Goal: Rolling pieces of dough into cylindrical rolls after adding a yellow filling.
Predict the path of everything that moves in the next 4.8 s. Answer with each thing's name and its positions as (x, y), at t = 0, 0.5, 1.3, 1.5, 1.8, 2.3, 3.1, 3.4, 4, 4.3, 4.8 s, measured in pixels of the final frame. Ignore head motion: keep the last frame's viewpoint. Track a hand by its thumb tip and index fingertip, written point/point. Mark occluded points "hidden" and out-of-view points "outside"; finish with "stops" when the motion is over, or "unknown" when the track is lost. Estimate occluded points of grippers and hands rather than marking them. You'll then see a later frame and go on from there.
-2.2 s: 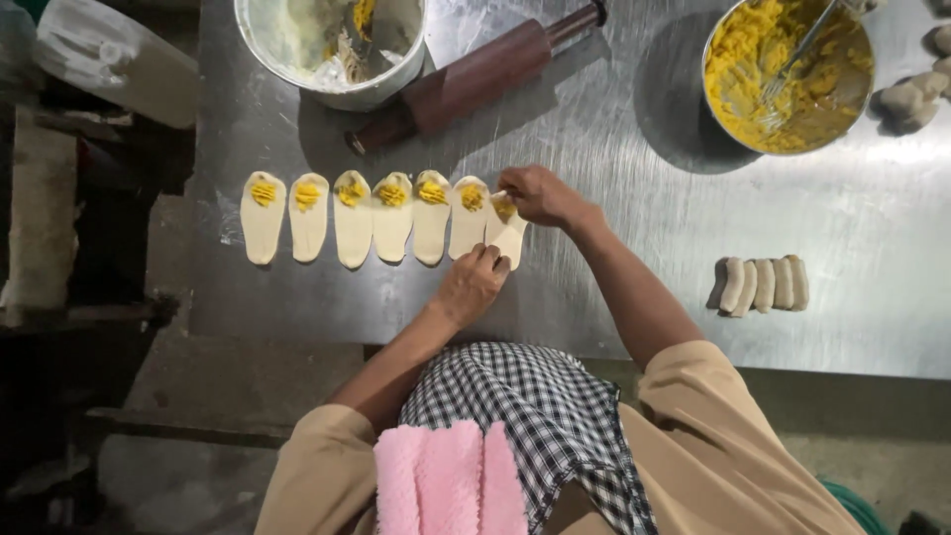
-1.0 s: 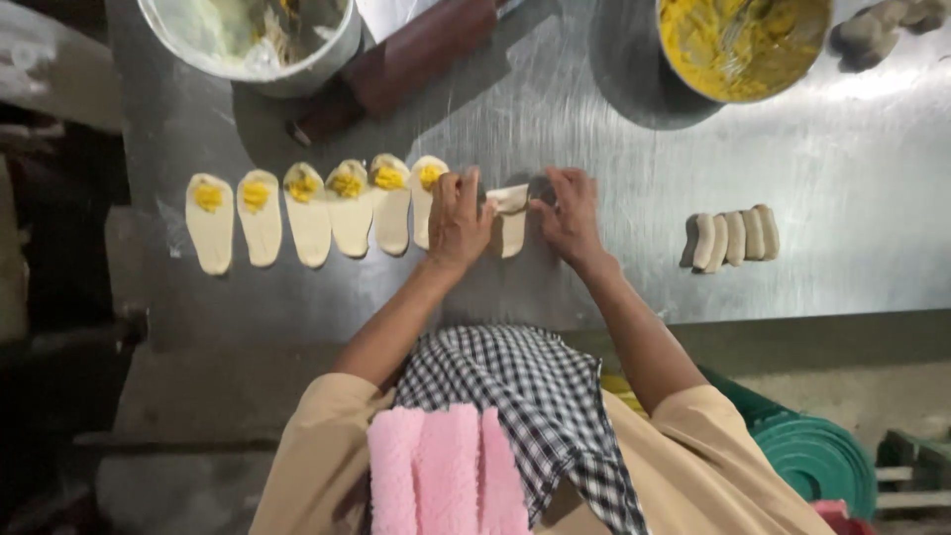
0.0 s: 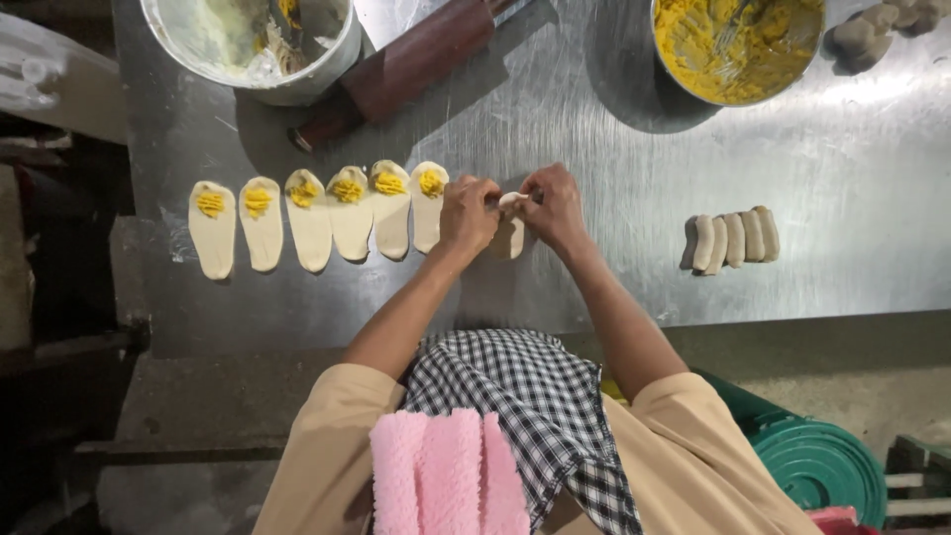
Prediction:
dough piece with yellow filling: (511, 220) (506, 208) (496, 213) (497, 221) (517, 229) (509, 250) (520, 232) (516, 237) (516, 248) (511, 269) (503, 302)
left hand: (500, 205)/(495, 198) (500, 202)/(500, 194) (526, 272)/(514, 230) (527, 297)/(521, 249) (536, 300)/(531, 254) (540, 312)/(530, 261) (346, 281)/(336, 265) (324, 272)/(314, 267) (329, 269)/(322, 267) (327, 262)/(322, 262) (349, 276)/(336, 275)
right hand: (517, 199)/(527, 191) (514, 223)/(515, 204) (478, 148)/(490, 145) (487, 141)/(500, 140) (510, 150)/(527, 182) (507, 165)/(519, 174) (513, 158)/(531, 182) (510, 172)/(523, 200) (507, 185)/(523, 207) (517, 189)/(525, 196) (492, 324)/(523, 288)

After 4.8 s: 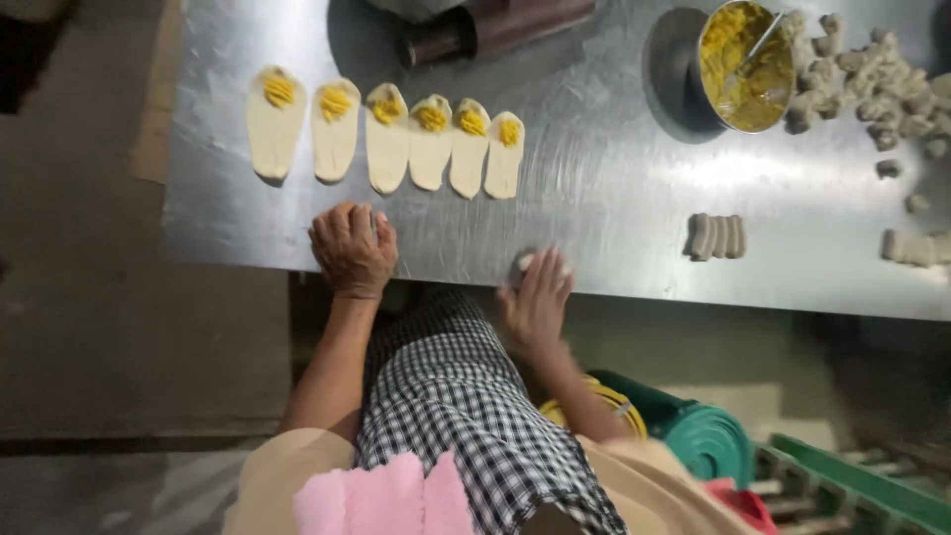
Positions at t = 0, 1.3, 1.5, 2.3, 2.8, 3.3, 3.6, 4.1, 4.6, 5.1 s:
dough piece with yellow filling: (528, 263) (725, 233) stops
dough piece with yellow filling: (504, 155) (504, 155) (531, 153) (546, 177) (555, 156) (538, 168) (533, 183) (552, 171) (542, 205) (541, 187)
left hand: (379, 214)/(366, 210) (497, 143)/(506, 123) (513, 114)/(528, 101) (525, 161)/(530, 151) (542, 165)/(541, 153) (529, 197)/(530, 177) (538, 255)/(543, 213) (544, 259)/(550, 217) (373, 210)/(356, 185) (375, 215)/(356, 196)
right hand: (503, 287)/(541, 254) (577, 153)/(574, 139) (553, 114)/(547, 96) (550, 175)/(555, 154) (541, 176)/(545, 161) (534, 103)/(539, 92) (529, 100)/(540, 99) (546, 100)/(552, 107) (538, 138)/(545, 167) (542, 129)/(544, 141)

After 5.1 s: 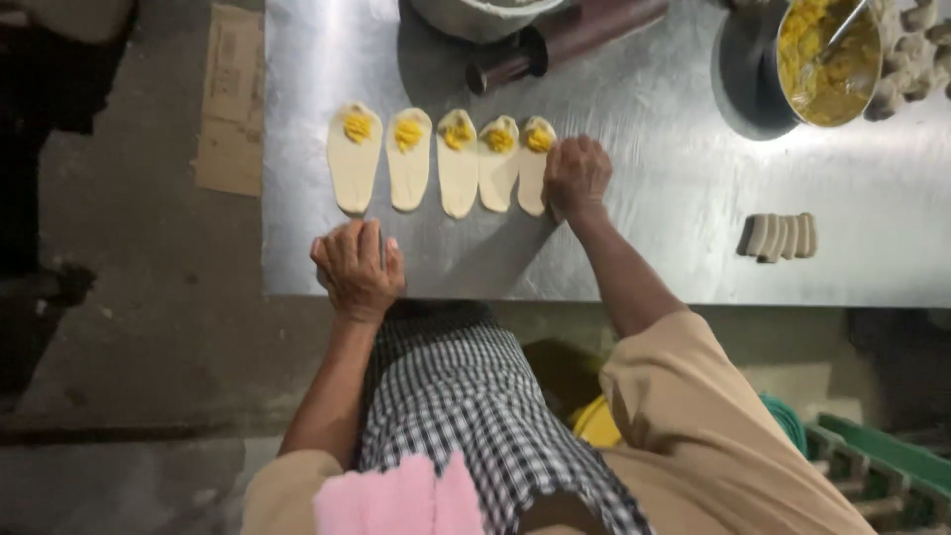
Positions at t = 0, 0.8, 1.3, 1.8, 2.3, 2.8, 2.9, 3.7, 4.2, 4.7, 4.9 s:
dough piece with yellow filling: (557, 214) (547, 246) (540, 267) (635, 263) (724, 258) (801, 249) stops
dough piece with yellow filling: (535, 166) (535, 166) (535, 166) (535, 166) (535, 166) (535, 166) (549, 189) (543, 209) (555, 213) (587, 213) (581, 209)
left hand: (394, 250)/(376, 233) (394, 250)/(378, 235) (395, 249)/(381, 237) (394, 244)/(385, 237) (370, 241)/(363, 237) (538, 258)/(549, 238) (545, 254)/(553, 230) (558, 248)/(571, 223) (553, 166)/(560, 161) (578, 203)/(580, 171) (575, 190)/(572, 183)
right hand: (559, 153)/(562, 163) (558, 173)/(564, 191) (525, 277)/(561, 242) (551, 169)/(599, 140) (709, 261)/(707, 261) (629, 193)/(624, 182) (573, 159)/(570, 140) (568, 160)/(563, 151) (575, 177)/(583, 172) (612, 215)/(618, 191) (593, 208)/(602, 194)

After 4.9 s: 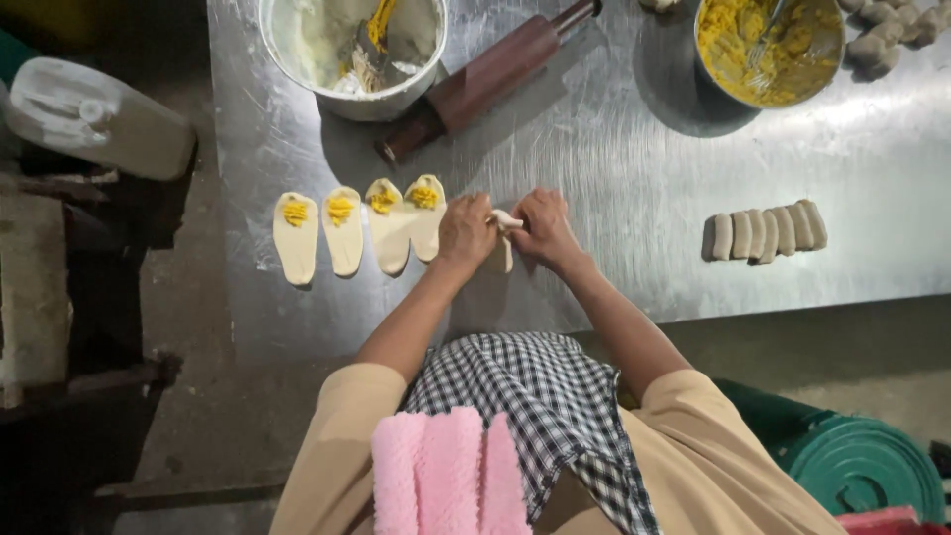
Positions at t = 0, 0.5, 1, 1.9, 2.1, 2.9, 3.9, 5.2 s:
dough piece with yellow filling: (505, 232) (503, 232) (498, 222) (520, 230) (523, 231) (535, 241) hidden (526, 270)
left hand: (493, 216)/(485, 211) (496, 218)/(487, 218) (497, 241)/(502, 220) (527, 297)/(529, 260) (456, 285)/(457, 265) (331, 271)/(312, 260) (330, 266)/(315, 259) (334, 276)/(324, 267)
right hand: (511, 230)/(515, 215) (506, 219)/(518, 217) (494, 270)/(491, 241) (498, 171)/(515, 183) (503, 165)/(517, 172) (515, 182)/(533, 197) (517, 183)/(528, 191) (523, 283)/(534, 254)

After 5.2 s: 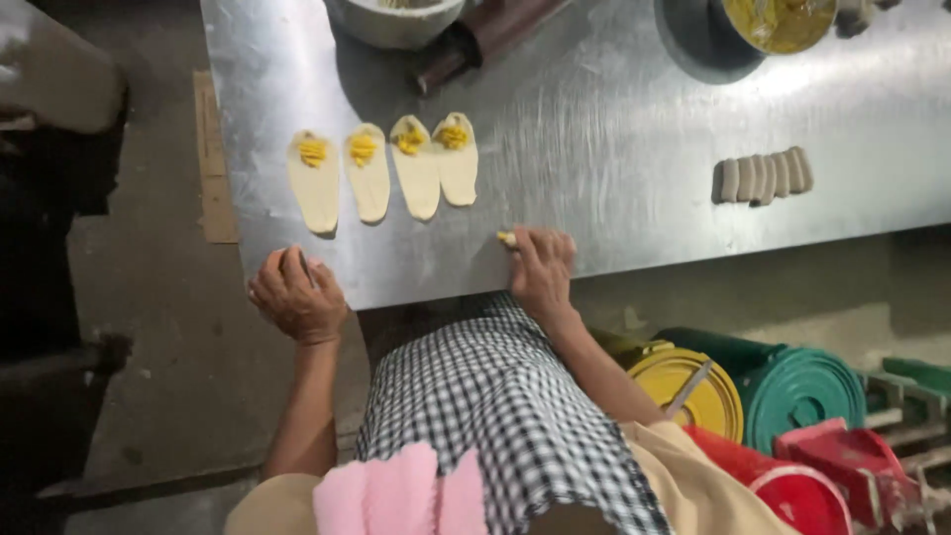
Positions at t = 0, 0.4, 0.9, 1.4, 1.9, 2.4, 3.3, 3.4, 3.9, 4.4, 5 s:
dough piece with yellow filling: (514, 241) (569, 240) (584, 232) (669, 211) (689, 231) (723, 167) (719, 189) stops
small bit of yellow filling: (502, 236) (538, 233) (594, 168) (655, 97) (722, 19) (722, 19) (722, 19) (722, 19) (722, 19) (801, 15) hidden
left hand: (309, 253)/(296, 244) (493, 239)/(482, 212) (574, 234)/(570, 228) outside (624, 90)/(635, 63) (428, 222)/(403, 213) (408, 249)/(389, 244) (399, 251)/(382, 250) (401, 253)/(385, 250) (383, 267)/(368, 267) (435, 159)/(442, 144)
right hand: (511, 254)/(522, 224) (577, 251)/(574, 228) (602, 245)/(595, 221) (677, 219)/(684, 197) (695, 242)/(703, 230) (710, 135)/(723, 120) (737, 54)/(750, 21) (739, 41)/(787, 3) (676, 84)/(691, 34) (739, 63)/(765, 27) (577, 154)/(562, 141)

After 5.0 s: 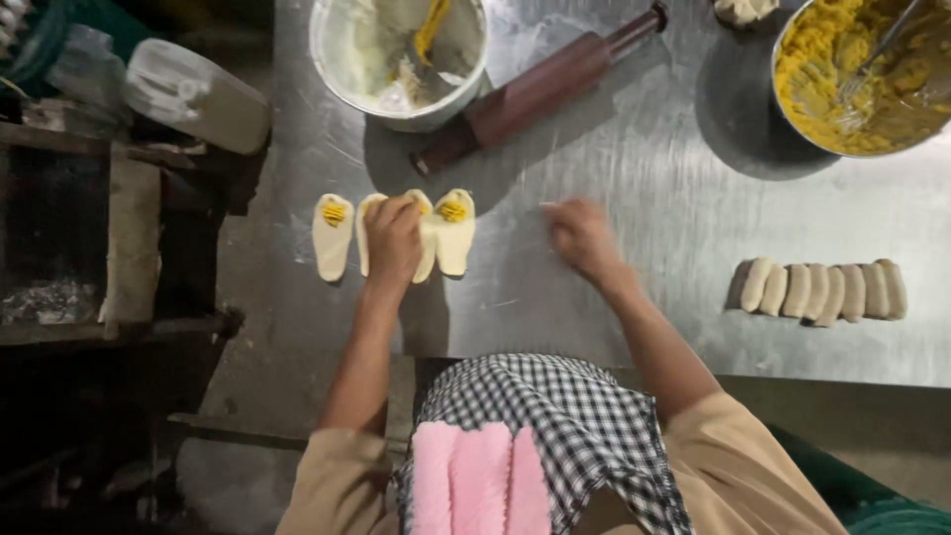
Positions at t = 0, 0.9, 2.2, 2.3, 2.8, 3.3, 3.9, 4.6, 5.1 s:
dough piece with yellow filling: (455, 232) (451, 240) (464, 253) (458, 256) (466, 251) (472, 239) (474, 245) (472, 238) (468, 238)
left hand: (415, 219)/(421, 206) (444, 290)/(448, 280) (450, 224)/(455, 219) (442, 232)/(447, 226) (460, 237)/(447, 230) (466, 227)/(456, 226) (472, 226)/(464, 223) (477, 246)/(469, 234) (480, 302)/(477, 259)
right hand: (560, 224)/(546, 211) (459, 204)/(453, 194) (487, 227)/(468, 212) (478, 239)/(465, 227) (479, 243)/(481, 228) (478, 239)/(488, 232) (487, 239)/(492, 233) (493, 201)/(491, 196) (459, 169)/(470, 171)

